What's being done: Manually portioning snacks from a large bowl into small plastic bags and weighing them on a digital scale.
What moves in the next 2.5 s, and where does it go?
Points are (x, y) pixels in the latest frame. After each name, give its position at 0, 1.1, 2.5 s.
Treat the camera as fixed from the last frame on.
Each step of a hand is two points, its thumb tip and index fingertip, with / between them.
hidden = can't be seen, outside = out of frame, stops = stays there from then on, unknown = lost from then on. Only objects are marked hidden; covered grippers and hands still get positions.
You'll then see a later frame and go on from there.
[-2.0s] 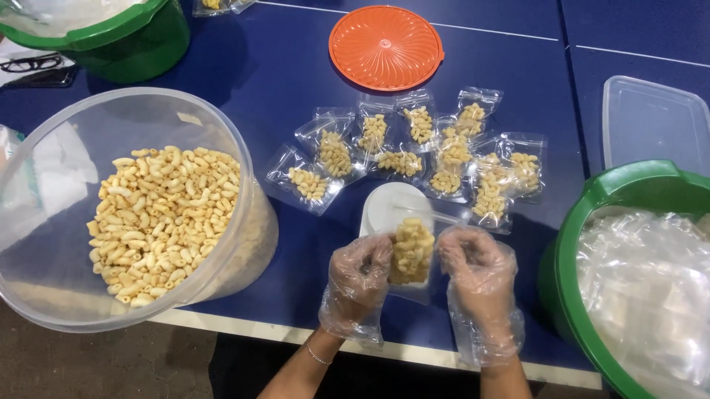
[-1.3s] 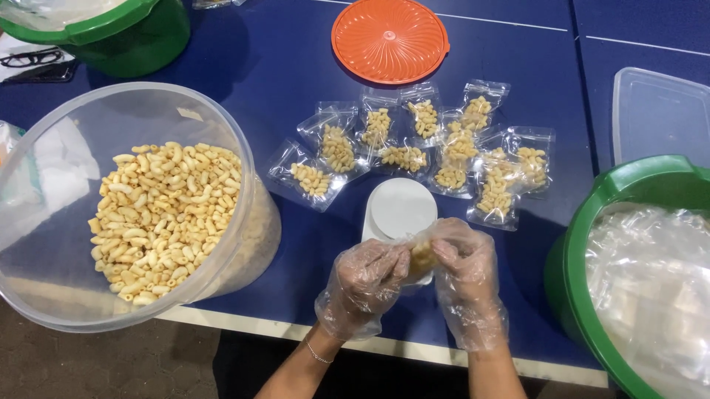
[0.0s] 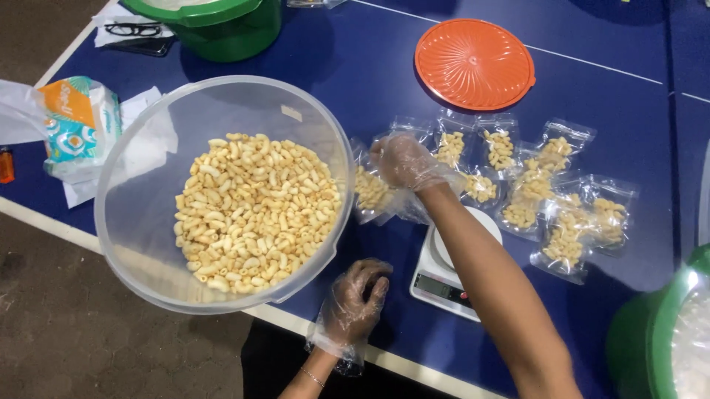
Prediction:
small clear bag filled with snacks: (374, 191) (368, 225) (368, 225)
left hand: (384, 280)/(389, 273) (396, 281)/(393, 270) outside/(427, 369)
right hand: (379, 154)/(375, 161) outside outside

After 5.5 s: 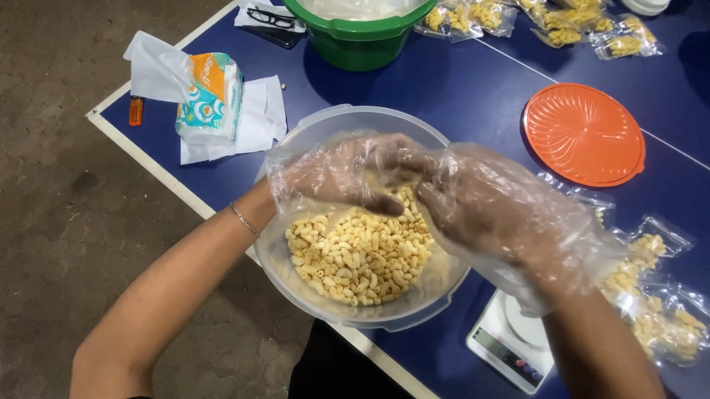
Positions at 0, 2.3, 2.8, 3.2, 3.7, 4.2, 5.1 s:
small clear zip bag: (386, 186) (363, 157) (367, 159) (361, 148) (353, 145) (362, 162) (365, 176)
left hand: (397, 166)/(414, 184) (393, 186)/(405, 128) (401, 181)/(397, 122) (397, 176)/(390, 113) (384, 174)/(384, 102) (381, 200)/(400, 126) (374, 208)/(392, 147)

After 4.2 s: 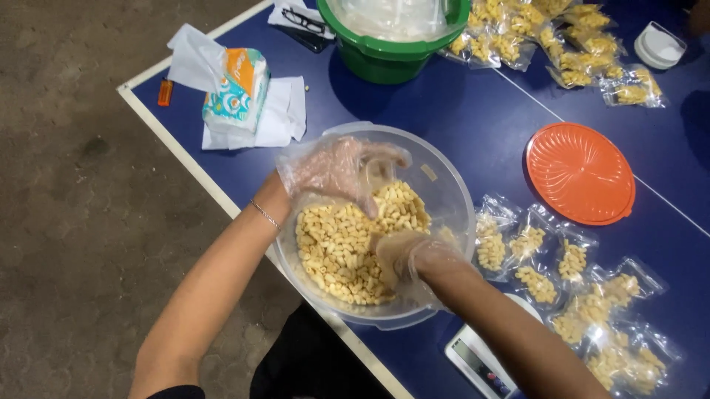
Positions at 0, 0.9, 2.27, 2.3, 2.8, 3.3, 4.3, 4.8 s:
small clear zip bag: (377, 181) (378, 193) (382, 198) (382, 197) (380, 176) (378, 172) (382, 181) (374, 168)
left hand: (390, 217)/(414, 154) (383, 223)/(405, 170) (397, 237)/(391, 189) (397, 230)/(392, 186) (378, 196)/(411, 151) (390, 192)/(409, 157) (398, 216)/(402, 170) (389, 184)/(403, 155)
right hand: (391, 305)/(391, 276) (411, 189)/(403, 180) (403, 182)/(398, 169) (404, 180)/(398, 169) (403, 243)/(396, 239) (393, 263)/(393, 251) (393, 178)/(394, 172) (405, 202)/(397, 195)

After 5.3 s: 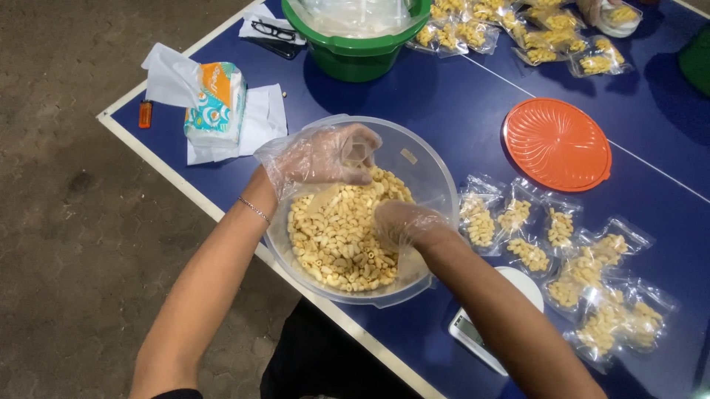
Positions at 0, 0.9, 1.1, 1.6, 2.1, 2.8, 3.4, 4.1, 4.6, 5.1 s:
small clear zip bag: (355, 162) (364, 176) (364, 177) (359, 171) (347, 177) (339, 178) (347, 181) (355, 173) (356, 169) (358, 174)
left hand: (371, 177)/(380, 146) (385, 204)/(388, 159) (376, 207)/(387, 158) (375, 193)/(379, 158) (361, 126)/(382, 131) (355, 151)/(361, 149) (357, 156)/(353, 156) (350, 151)/(364, 146) (356, 142)/(366, 144) (363, 157)/(372, 158)
right hand: (379, 240)/(387, 234) (388, 164)/(375, 156) (381, 165)/(365, 162) (371, 158)/(374, 152) (383, 157)/(365, 151) (363, 190)/(338, 168) (374, 176)/(371, 174) (391, 187)/(372, 166) (394, 162)/(384, 152) (379, 262)/(377, 255)

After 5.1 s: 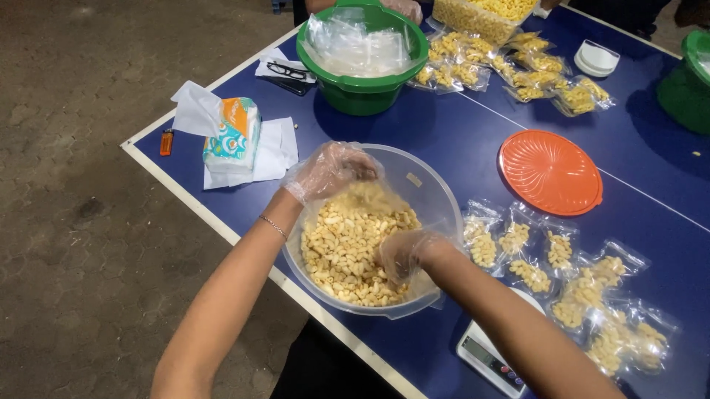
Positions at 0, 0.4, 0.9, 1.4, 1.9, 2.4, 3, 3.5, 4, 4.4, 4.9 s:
left hand: (375, 177)/(383, 178) (374, 170)/(381, 165) (377, 161)/(379, 157) (376, 165)/(379, 163) (382, 167)/(381, 167) (374, 167)/(381, 161) (371, 167)/(377, 164) (372, 160)/(375, 165) (381, 163)/(385, 162) (367, 169)/(383, 158) (370, 165)/(377, 164)
right hand: (389, 277)/(386, 272) (378, 257)/(382, 254) (417, 163)/(406, 162) (406, 172)/(397, 169) (416, 167)/(406, 162) (410, 167)/(401, 168) (409, 171)/(400, 166) (440, 153)/(425, 151) (405, 166)/(403, 175) (404, 162)/(407, 165) (427, 162)/(423, 150)

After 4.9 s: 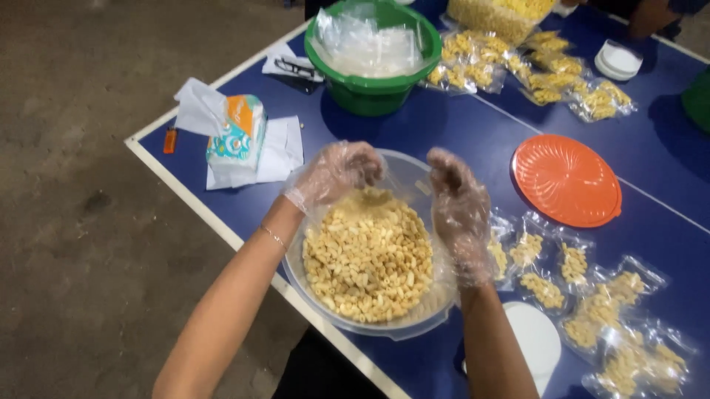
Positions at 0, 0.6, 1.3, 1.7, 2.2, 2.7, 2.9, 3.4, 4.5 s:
small clear zip bag: (369, 195) (369, 191) (377, 189) (387, 185) (377, 213) (372, 183) (372, 186) (371, 184) (377, 198)
left hand: (377, 166)/(384, 165) (374, 171)/(385, 166) (380, 159)/(380, 154) (381, 184)/(392, 166) (396, 198)/(409, 179) (404, 198)/(413, 161) (402, 198)/(409, 158) (395, 195)/(407, 158) (394, 230)/(394, 198)
right hand: (439, 166)/(435, 152) (437, 166)/(426, 147) (409, 187)/(414, 169) (416, 167)/(407, 174) (397, 178)/(398, 171) (383, 249)/(391, 240) (401, 295)/(406, 277) (384, 265)/(386, 262) (404, 177)/(400, 171)

